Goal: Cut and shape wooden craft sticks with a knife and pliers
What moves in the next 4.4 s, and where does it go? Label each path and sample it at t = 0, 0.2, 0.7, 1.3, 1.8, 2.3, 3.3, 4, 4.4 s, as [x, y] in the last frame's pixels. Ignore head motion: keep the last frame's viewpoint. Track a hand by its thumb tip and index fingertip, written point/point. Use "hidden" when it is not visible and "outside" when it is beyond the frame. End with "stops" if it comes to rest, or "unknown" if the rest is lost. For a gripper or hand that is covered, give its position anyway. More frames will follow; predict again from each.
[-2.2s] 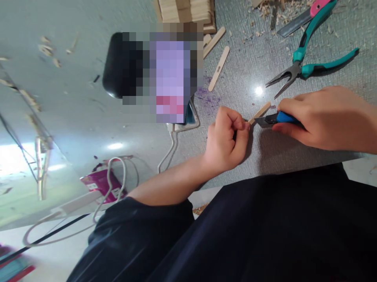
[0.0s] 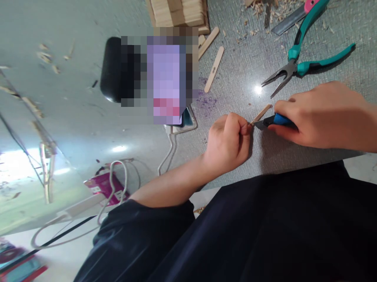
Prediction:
wooden craft stick: [260, 114] [260, 114] [260, 115] [260, 115] [257, 113] [254, 110] [253, 108] [260, 113] [264, 120]
blue utility knife: [286, 121] [286, 121] [286, 120] [285, 121] [282, 121] [275, 119] [276, 115] [283, 115] [288, 118]
left hand: [246, 128]/[244, 135] [245, 128]/[245, 135] [246, 128]/[244, 135] [246, 128]/[245, 135] [247, 127]/[245, 138] [246, 126]/[246, 139] [243, 122]/[243, 136] [246, 126]/[245, 137] [252, 131]/[250, 142]
right hand: [272, 127]/[283, 115] [273, 128]/[284, 115] [274, 128]/[285, 116] [272, 128]/[282, 115] [270, 126]/[278, 113] [266, 124]/[275, 112] [269, 117]/[278, 109] [271, 125]/[285, 108] [276, 128]/[287, 109]

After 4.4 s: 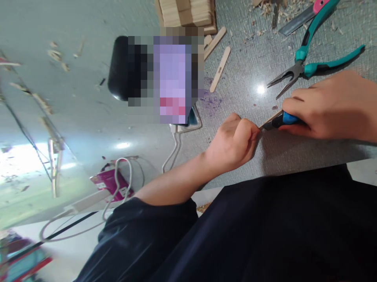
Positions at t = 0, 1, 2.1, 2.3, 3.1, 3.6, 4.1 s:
wooden craft stick: [269, 121] [263, 114] [262, 114] [262, 114] [258, 110] [252, 97] [247, 106]
blue utility knife: [292, 119] [290, 116] [286, 119] [283, 119] [283, 114] [290, 118] [296, 116]
left hand: [256, 131]/[254, 142] [250, 127]/[249, 135] [253, 130]/[252, 140] [256, 130]/[255, 141] [244, 125]/[242, 133] [239, 109]/[237, 110] [225, 95]/[227, 101]
right hand: [280, 129]/[291, 110] [276, 123]/[293, 109] [273, 126]/[292, 114] [270, 128]/[290, 120] [269, 121]/[283, 107] [277, 129]/[287, 111] [306, 74]/[299, 46]

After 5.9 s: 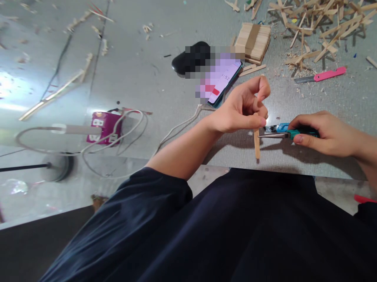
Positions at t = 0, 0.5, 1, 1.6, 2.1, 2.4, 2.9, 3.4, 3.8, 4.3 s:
wooden craft stick: [257, 143] [257, 142] [267, 100] [281, 86] [275, 91] [276, 89] [277, 89] [278, 90] [277, 90] [277, 86]
teal-handled needle-nose pliers: [293, 134] [292, 134] [298, 112] [306, 106] [304, 109] [304, 106] [305, 106] [306, 104] [307, 104] [311, 102]
left hand: [266, 112]/[248, 97] [265, 106]/[252, 92] [269, 110]/[264, 88] [289, 90]/[278, 90] [282, 94]/[274, 96] [284, 94]/[274, 94] [284, 96]/[275, 95] [283, 98]/[276, 97] [283, 97]/[273, 97] [281, 91]/[275, 93]
right hand: [288, 141]/[288, 138] [287, 139]/[288, 138] [292, 118]/[293, 115] [300, 111]/[297, 106] [300, 115]/[297, 110] [297, 112]/[297, 108] [300, 112]/[299, 105] [301, 112]/[299, 105] [301, 112]/[301, 106] [302, 109]/[308, 97]

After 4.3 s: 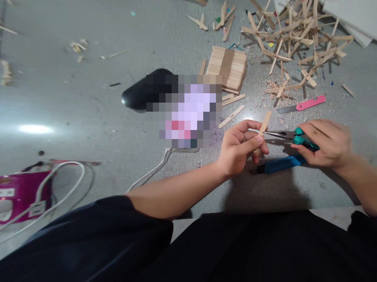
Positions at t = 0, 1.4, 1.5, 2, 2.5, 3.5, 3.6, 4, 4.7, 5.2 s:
wooden craft stick: [263, 127] [263, 125] [264, 125] [263, 126] [263, 126] [262, 128] [262, 126] [261, 127] [260, 139] [259, 142]
teal-handled needle-nose pliers: [299, 136] [297, 135] [297, 136] [295, 138] [294, 141] [293, 140] [294, 138] [293, 139] [294, 143] [293, 144]
left hand: [269, 137]/[262, 132] [269, 139]/[260, 128] [269, 139]/[260, 129] [268, 138]/[261, 127] [262, 137]/[260, 128] [268, 138]/[260, 131] [269, 138]/[260, 130] [268, 138]/[259, 130] [264, 130]/[261, 135] [265, 124]/[259, 135]
right hand: [290, 143]/[296, 131] [291, 144]/[291, 131] [292, 144]/[291, 133] [289, 144]/[290, 136] [289, 147]/[289, 139] [288, 148]/[289, 140] [288, 147]/[290, 138] [287, 147]/[288, 139] [288, 152]/[291, 145] [286, 153]/[291, 143]

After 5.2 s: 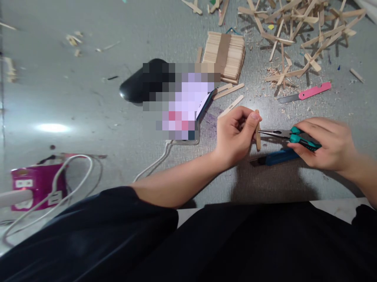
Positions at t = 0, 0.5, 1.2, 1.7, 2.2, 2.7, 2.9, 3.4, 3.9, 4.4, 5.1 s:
wooden craft stick: [258, 132] [259, 126] [263, 120] [262, 117] [258, 133] [258, 133] [258, 134] [258, 134] [256, 130] [259, 123] [260, 120]
teal-handled needle-nose pliers: [295, 135] [296, 132] [299, 129] [296, 127] [294, 136] [294, 136] [294, 136] [295, 136] [294, 133] [295, 130] [295, 129]
left hand: [264, 112]/[258, 126] [265, 114]/[256, 127] [260, 127]/[261, 129] [262, 128]/[260, 128] [265, 116]/[260, 127] [266, 111]/[258, 126] [265, 110]/[257, 125] [265, 106]/[255, 124] [259, 104]/[249, 116] [256, 108]/[245, 113] [260, 123]/[249, 124]
right hand: [287, 145]/[293, 134] [289, 143]/[292, 131] [293, 136]/[295, 133] [290, 135]/[292, 129] [288, 145]/[291, 137] [287, 145]/[294, 134] [287, 145]/[293, 132] [287, 146]/[291, 131] [286, 144]/[291, 128] [289, 137]/[290, 130] [290, 135]/[290, 126]

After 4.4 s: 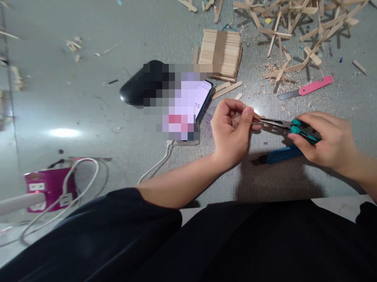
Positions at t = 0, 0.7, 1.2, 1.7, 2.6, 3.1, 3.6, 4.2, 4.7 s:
wooden craft stick: [259, 121] [259, 118] [256, 117] [261, 121] [261, 123] [262, 126] [257, 128] [259, 131] [260, 135]
left hand: [255, 105]/[244, 111] [259, 121]/[248, 122] [258, 108]/[242, 115] [260, 107]/[244, 114] [257, 111]/[245, 114] [257, 116]/[253, 119] [253, 107]/[249, 116] [258, 109]/[254, 116] [262, 113]/[255, 118]

